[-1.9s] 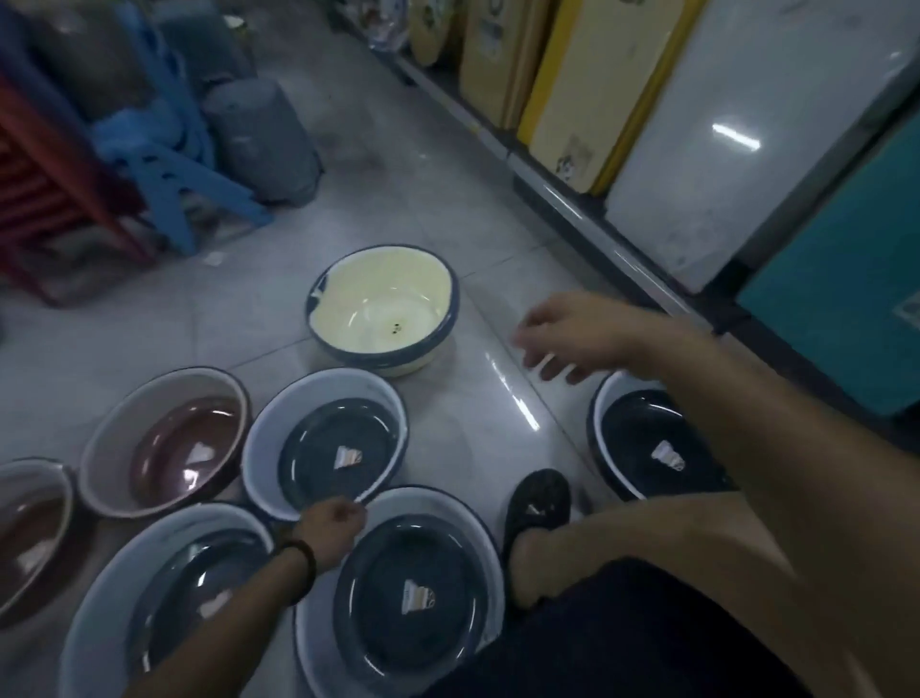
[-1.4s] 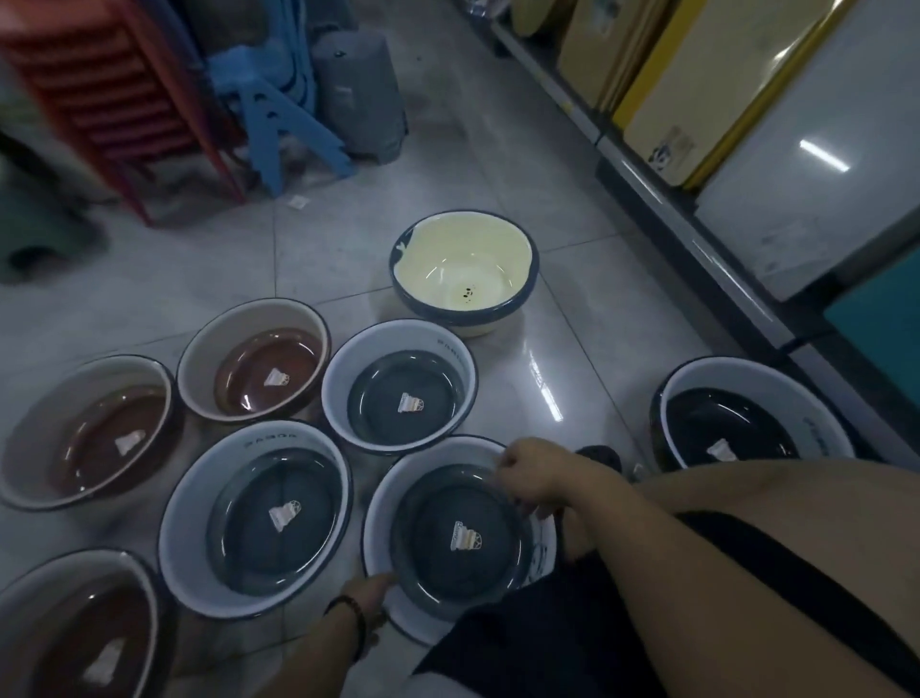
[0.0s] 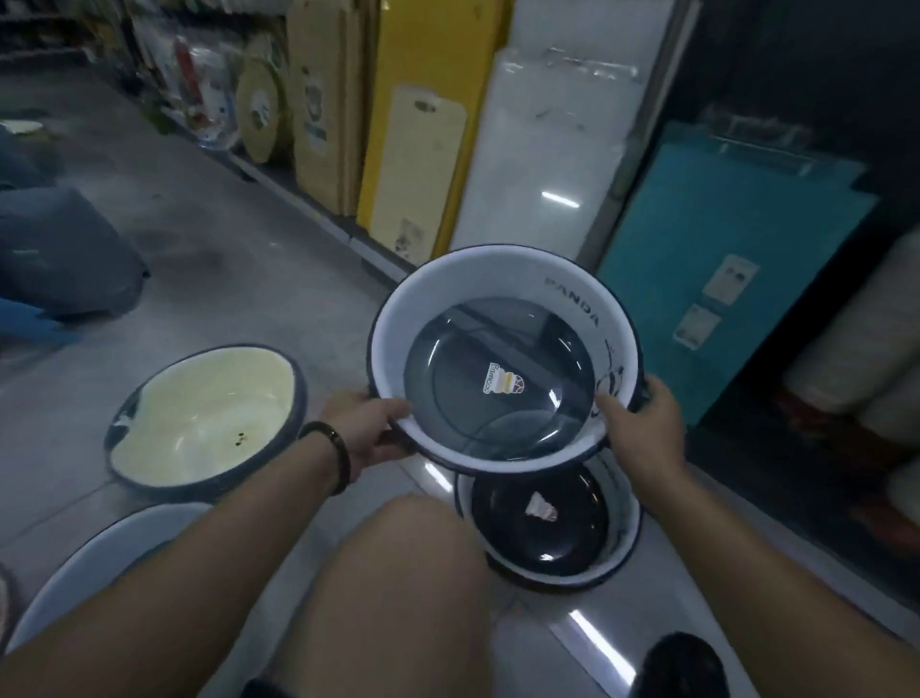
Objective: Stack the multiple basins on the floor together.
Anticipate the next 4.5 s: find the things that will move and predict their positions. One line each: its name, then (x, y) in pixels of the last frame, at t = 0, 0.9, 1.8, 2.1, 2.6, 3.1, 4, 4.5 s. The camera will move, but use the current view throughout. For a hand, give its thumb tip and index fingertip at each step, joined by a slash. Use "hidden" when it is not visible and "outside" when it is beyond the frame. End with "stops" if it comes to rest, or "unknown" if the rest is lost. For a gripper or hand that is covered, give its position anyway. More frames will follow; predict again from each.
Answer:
dark blue panda basin: (505, 360) (553, 486) (527, 490) (527, 490) (527, 490) (527, 490) (527, 490) hidden
dark blue panda basin: (101, 573) (101, 573) (101, 573) (101, 573) (157, 603) (183, 603) (564, 398) (554, 487)
left hand: (411, 413)/(409, 400) (483, 496)/(480, 465) (214, 641)/(221, 639) outside (103, 692)/outside (161, 689)/(182, 662) (470, 395)/(455, 370) (476, 461)/(474, 435)
right hand: (599, 392)/(608, 382) (622, 540)/(640, 523) (303, 430)/(310, 439) (196, 635)/(189, 640) (229, 658)/(233, 664) (235, 585)/(276, 559) (651, 446)/(668, 447) (619, 541)/(623, 547)

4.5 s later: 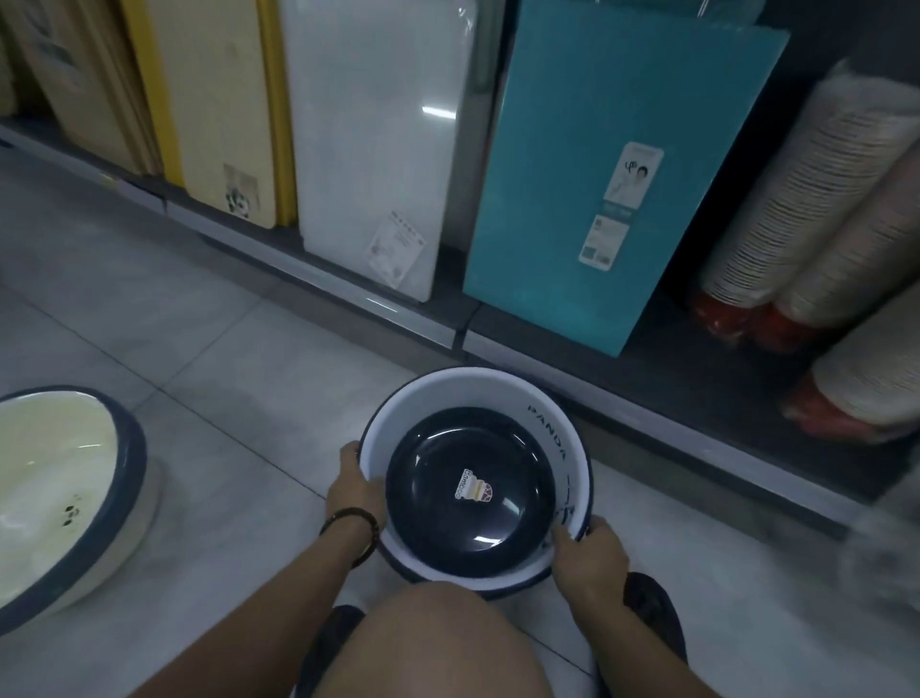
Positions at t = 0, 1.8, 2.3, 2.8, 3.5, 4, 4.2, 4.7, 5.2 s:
dark blue panda basin: (476, 479) (129, 686) (129, 686) (129, 686) (129, 686) hidden hidden hidden hidden
dark blue panda basin: outside outside outside outside (10, 615) (231, 578) (242, 575) outside outside
left hand: (373, 479)/(365, 445) outside outside outside outside outside outside outside outside
right hand: (559, 524)/(565, 529) outside outside outside (151, 556)/(139, 538) (300, 560)/(300, 543) (296, 550)/(303, 534) outside/(195, 664) outside

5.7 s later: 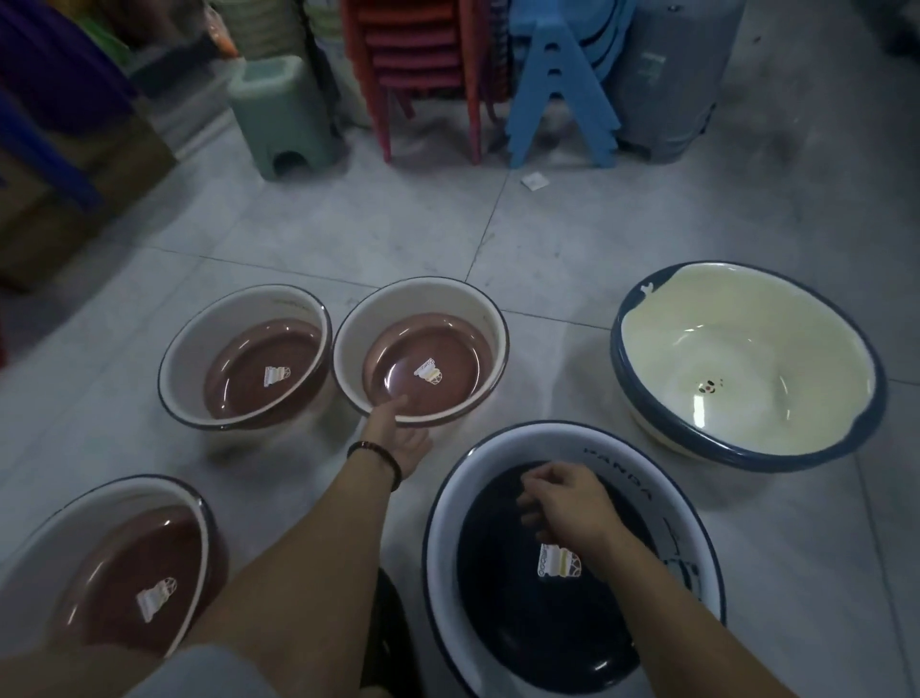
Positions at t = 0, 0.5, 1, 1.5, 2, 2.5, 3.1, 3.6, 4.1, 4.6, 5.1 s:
brown panda basin: (420, 351) (433, 349) (564, 327) (566, 499) (562, 552) (563, 554) (568, 529) stops
brown panda basin: (108, 583) (108, 583) (108, 583) (108, 583) (108, 583) (108, 583) (108, 583) (105, 604) (142, 573) (442, 396) (584, 493)
left hand: (418, 398)/(421, 403) (415, 367)/(430, 372) (544, 454)/(547, 444) (454, 598)/(427, 553) (459, 590)/(430, 539) (465, 580)/(413, 529) (25, 570)/(34, 545) outside/(141, 673) (168, 655)/(169, 617) outside/(412, 653) (437, 581)/(445, 559)
right hand: (535, 483)/(526, 491) (553, 494)/(547, 503) (626, 450)/(647, 425) (757, 574)/(780, 541) (728, 624)/(716, 578) (700, 610)/(717, 597) (271, 580)/(267, 591) (216, 631)/(215, 646) (238, 592)/(253, 581) (563, 542)/(566, 502) (743, 693)/(751, 640)

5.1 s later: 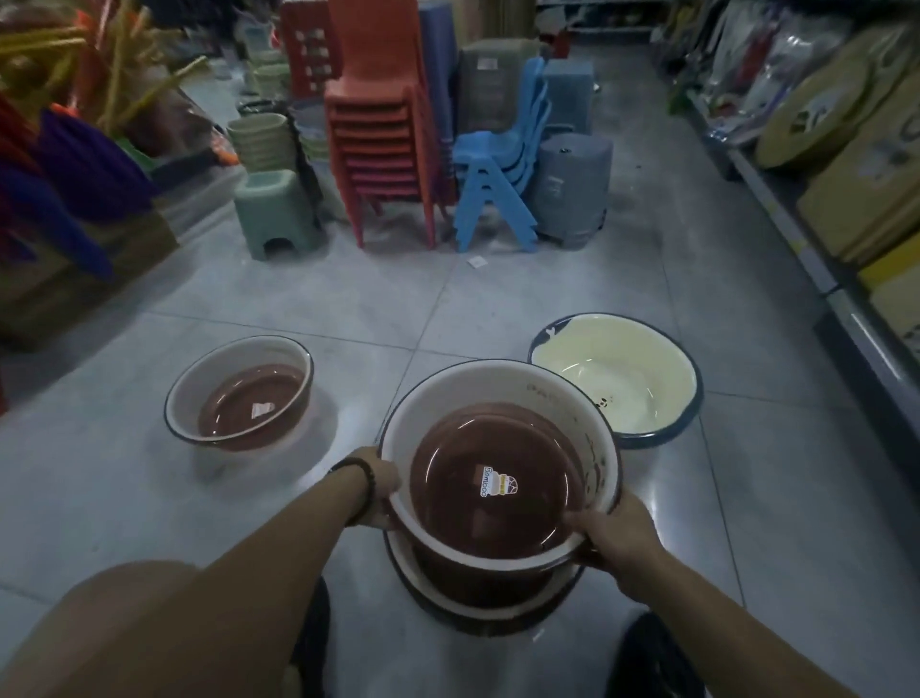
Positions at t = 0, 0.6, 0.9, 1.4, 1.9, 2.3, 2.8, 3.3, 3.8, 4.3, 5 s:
brown panda basin: (500, 465) (491, 523) (495, 527) (520, 498) (520, 498) (520, 498) (520, 498) (520, 498) (520, 498) hidden hidden
brown panda basin: (240, 391) (240, 391) (240, 391) (240, 391) (240, 386) (276, 481) (296, 426) (396, 398) (486, 470) (488, 511) (483, 512)
left hand: (391, 484)/(397, 474) (402, 518)/(390, 506) (406, 517)/(390, 504) (259, 432)/(258, 417) (276, 443)/(251, 415) (235, 487)/(194, 490) (201, 429)/(205, 425) (284, 380)/(268, 371) (381, 454)/(387, 429) (394, 486)/(398, 473) (435, 479)/(411, 448)
right hand: (568, 528)/(576, 503) (576, 553)/(576, 561) (568, 564)/(607, 536) (345, 427)/(354, 416) (317, 454)/(318, 445) (328, 448)/(362, 443) (346, 427)/(355, 427) (496, 402)/(496, 400) (580, 512)/(581, 501) (586, 538)/(592, 545) (570, 522)/(583, 524)

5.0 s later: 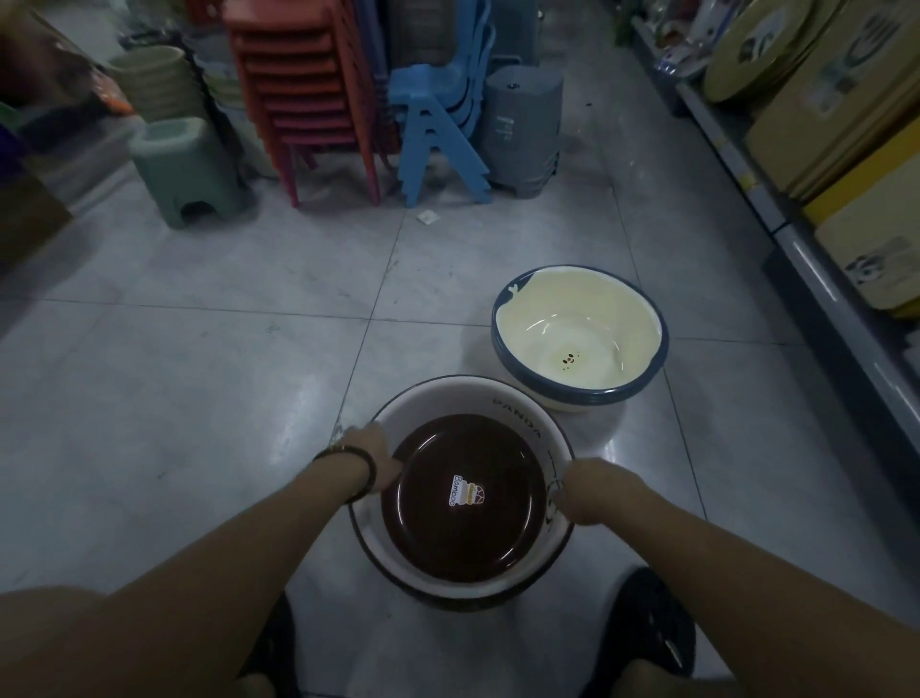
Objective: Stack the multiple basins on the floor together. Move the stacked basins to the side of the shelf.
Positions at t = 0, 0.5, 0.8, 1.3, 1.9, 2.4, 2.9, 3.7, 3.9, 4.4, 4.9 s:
left hand: (406, 465)/(376, 432) (486, 459)/(484, 440) (508, 390)/(509, 373) outside unknown
right hand: (553, 491)/(566, 491) (542, 442)/(556, 424) (539, 389)/(550, 384) outside unknown

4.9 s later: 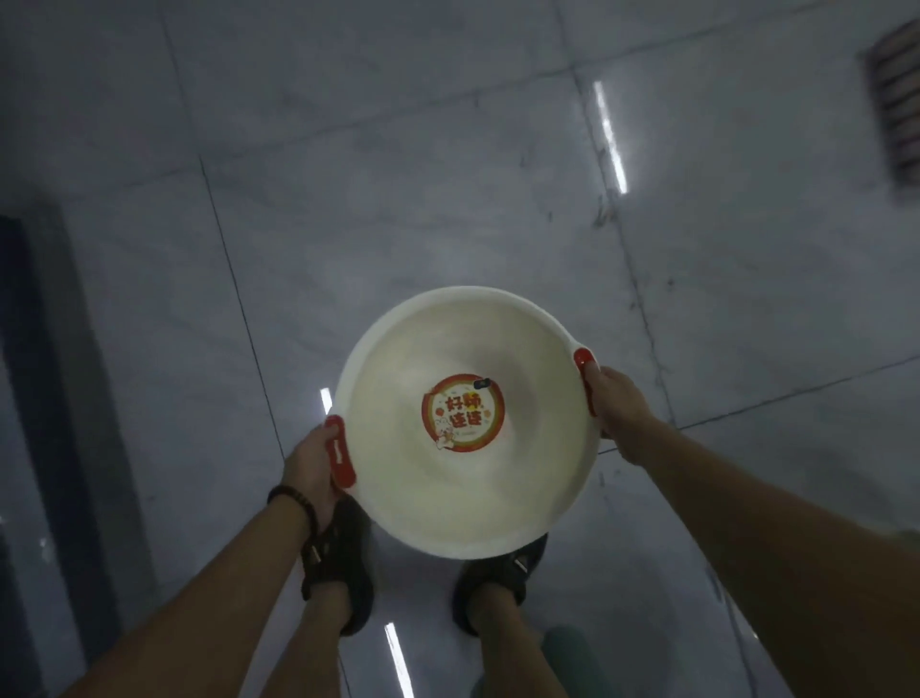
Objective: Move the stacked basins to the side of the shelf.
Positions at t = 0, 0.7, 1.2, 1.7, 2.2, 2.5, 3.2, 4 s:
white basin with red handles: (466, 422) hidden hidden hidden hidden hidden outside outside

